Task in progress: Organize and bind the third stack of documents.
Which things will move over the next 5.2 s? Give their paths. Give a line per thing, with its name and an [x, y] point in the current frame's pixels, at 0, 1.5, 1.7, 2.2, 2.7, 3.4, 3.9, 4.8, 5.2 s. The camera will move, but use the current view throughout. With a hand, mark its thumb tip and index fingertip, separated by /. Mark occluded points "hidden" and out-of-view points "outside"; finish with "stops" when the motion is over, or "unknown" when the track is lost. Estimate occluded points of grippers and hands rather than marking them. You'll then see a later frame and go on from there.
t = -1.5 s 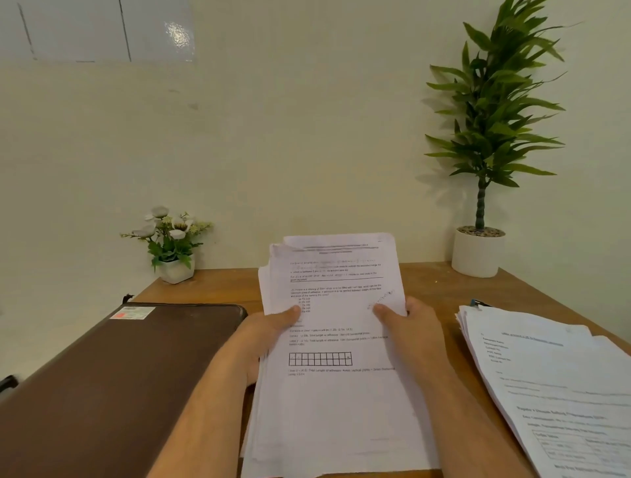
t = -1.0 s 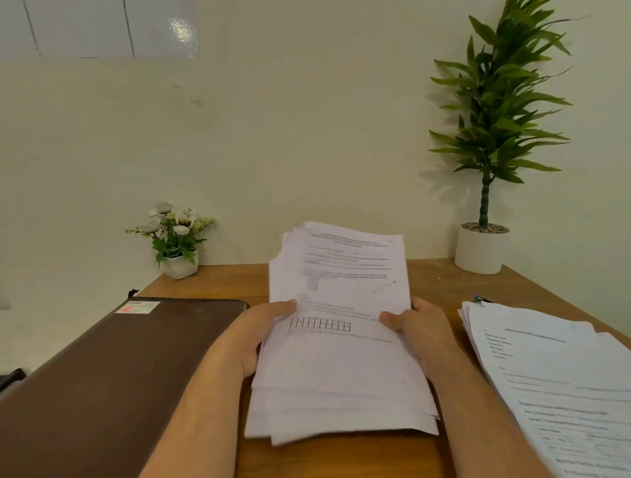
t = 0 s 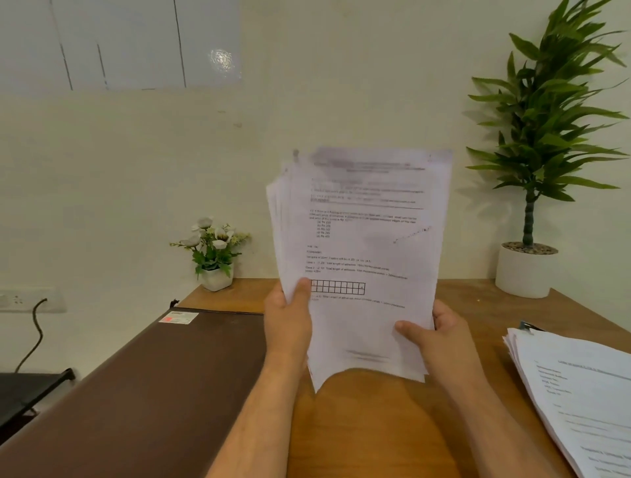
printed paper stack with grid diagram: [363, 264] [384, 282] [381, 280] [382, 288] [370, 287] [377, 293] [378, 328] [374, 411] [374, 400]
left hand: [305, 278]/[312, 268] [340, 284]/[347, 277] [342, 282]/[333, 268] [345, 291]/[347, 285] [331, 303]/[350, 296] [336, 337]/[347, 321] [332, 361]/[343, 346] [322, 330]/[326, 329] [313, 329]/[315, 319]
right hand: [397, 320]/[404, 300] [417, 295]/[433, 286] [418, 294]/[432, 284] [404, 302]/[418, 286] [393, 320]/[396, 298] [403, 361]/[407, 333] [416, 382]/[420, 353] [426, 476]/[405, 430] [417, 403]/[408, 382]

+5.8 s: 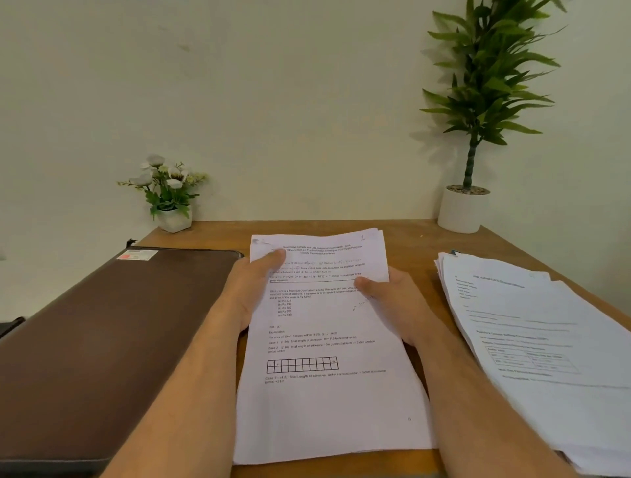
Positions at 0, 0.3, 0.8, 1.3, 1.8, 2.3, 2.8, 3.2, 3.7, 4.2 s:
printed paper stack with grid diagram: [325, 330] [330, 328] [330, 333] [330, 333] [334, 339] [334, 341] [332, 341] [333, 342] [338, 344] [332, 348]
left hand: [285, 258]/[291, 261] [291, 257]/[296, 247] [289, 261]/[287, 231] [282, 250]/[277, 244] [286, 262]/[287, 249] [294, 263]/[294, 247] [292, 263]/[292, 249] [291, 260]/[291, 252] [347, 242]/[360, 203] [355, 257]/[360, 262]
right hand: [356, 283]/[350, 270] [372, 261]/[362, 263] [369, 270]/[362, 265] [373, 262]/[362, 264] [365, 262]/[360, 261] [377, 257]/[363, 263] [383, 251]/[360, 258] [383, 250]/[358, 263] [379, 253]/[364, 276] [379, 251]/[361, 280]

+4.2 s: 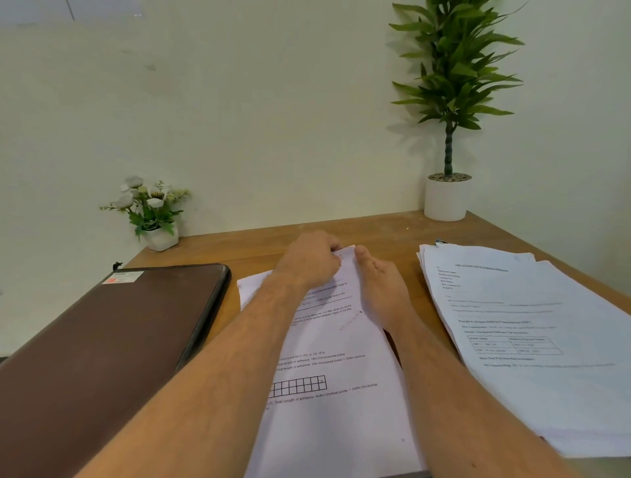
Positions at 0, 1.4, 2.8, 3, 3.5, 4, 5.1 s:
printed paper stack with grid diagram: [317, 347] [323, 347] [346, 340] [348, 339] [348, 342] [350, 329] [339, 333]
small blue stapler: [442, 242] [442, 242] [439, 241] [436, 242] [428, 243] [386, 208] [384, 256]
left hand: [334, 253]/[340, 259] [342, 264]/[363, 254] [368, 263]/[374, 256] [369, 264]/[374, 256] [368, 265]/[373, 258] [374, 253]/[377, 246] [356, 252]/[364, 242]
right hand: [355, 246]/[343, 276] [360, 238]/[339, 261] [438, 234]/[436, 229] [437, 237]/[439, 236] [432, 241]/[437, 238] [383, 215]/[383, 193] [366, 258]/[375, 243]

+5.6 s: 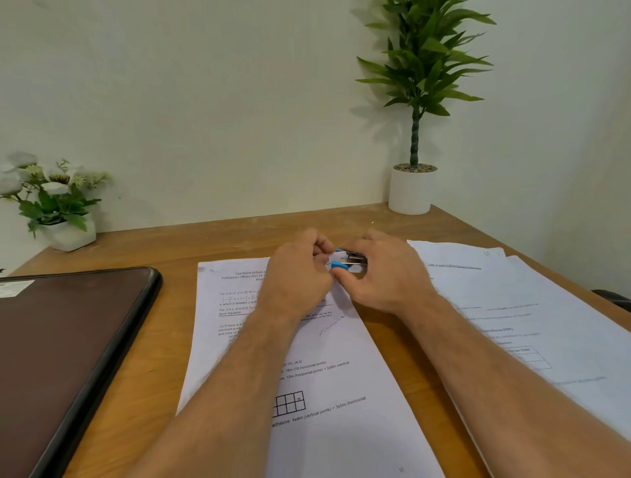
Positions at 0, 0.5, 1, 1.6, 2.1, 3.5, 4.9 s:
printed paper stack with grid diagram: [296, 353] [299, 355] [298, 357] [296, 357] [293, 361] [324, 373] [513, 386]
white paper stack with printed forms: [523, 337] [523, 337] [523, 337] [523, 337] [523, 337] [523, 337] outside
small blue stapler: [348, 261] [349, 267] [346, 266] [359, 239] [360, 230] [366, 254] hidden
left hand: [320, 259]/[332, 251] [331, 266]/[335, 242] [325, 265]/[339, 249] [320, 257]/[329, 249] [334, 257]/[334, 252] [310, 238]/[308, 208] [378, 315]/[349, 282]
right hand: [331, 265]/[335, 249] [337, 271]/[339, 261] [335, 267]/[339, 264] [358, 253]/[357, 213] [368, 226]/[359, 209] [357, 293]/[345, 294] [521, 300]/[540, 318]

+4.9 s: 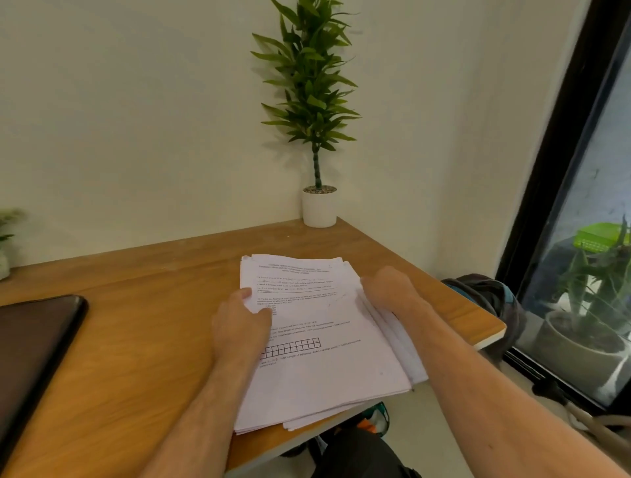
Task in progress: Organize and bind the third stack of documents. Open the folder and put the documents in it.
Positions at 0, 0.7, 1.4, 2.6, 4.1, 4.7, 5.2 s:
printed paper stack with grid diagram: [311, 330] [290, 325] [333, 295] stops
white paper stack with printed forms: [399, 345] [311, 402] hidden hidden hidden hidden hidden
brown zippered folder: [22, 360] [22, 360] outside outside [65, 394] [123, 384] [103, 384]
left hand: [267, 309]/[247, 287] [232, 322]/[246, 298] [36, 355]/[52, 317] [69, 380]/[35, 357] [72, 310]/[33, 289] [71, 311]/[50, 298] [63, 316]/[42, 304]
right hand: [370, 284]/[376, 294] [325, 296]/[330, 298] [70, 372]/[70, 351] [124, 365]/[170, 351] [57, 297]/[53, 309] [167, 269]/[163, 285] [208, 284]/[208, 285]

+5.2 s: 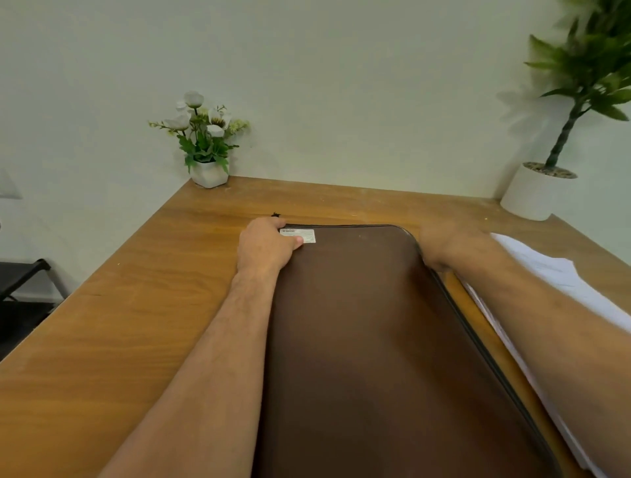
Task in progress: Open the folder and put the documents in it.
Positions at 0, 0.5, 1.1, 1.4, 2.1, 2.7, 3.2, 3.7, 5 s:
brown zippered folder: [365, 335] [377, 334] [399, 360] [408, 361] [376, 359] [417, 352] [478, 363] [447, 349] [330, 357]
left hand: [299, 237]/[280, 218] [353, 323]/[323, 273] [351, 332]/[320, 287] [349, 321]/[321, 284] [357, 393]/[311, 328] [385, 375]/[355, 321] outside/[428, 365] [361, 401]/[354, 328] [246, 387]/[106, 359]
right hand: [439, 256]/[433, 255] [470, 284]/[459, 286] outside outside [465, 429]/[457, 394] [503, 417]/[503, 375] outside [446, 397]/[424, 287] [302, 404]/[275, 383]

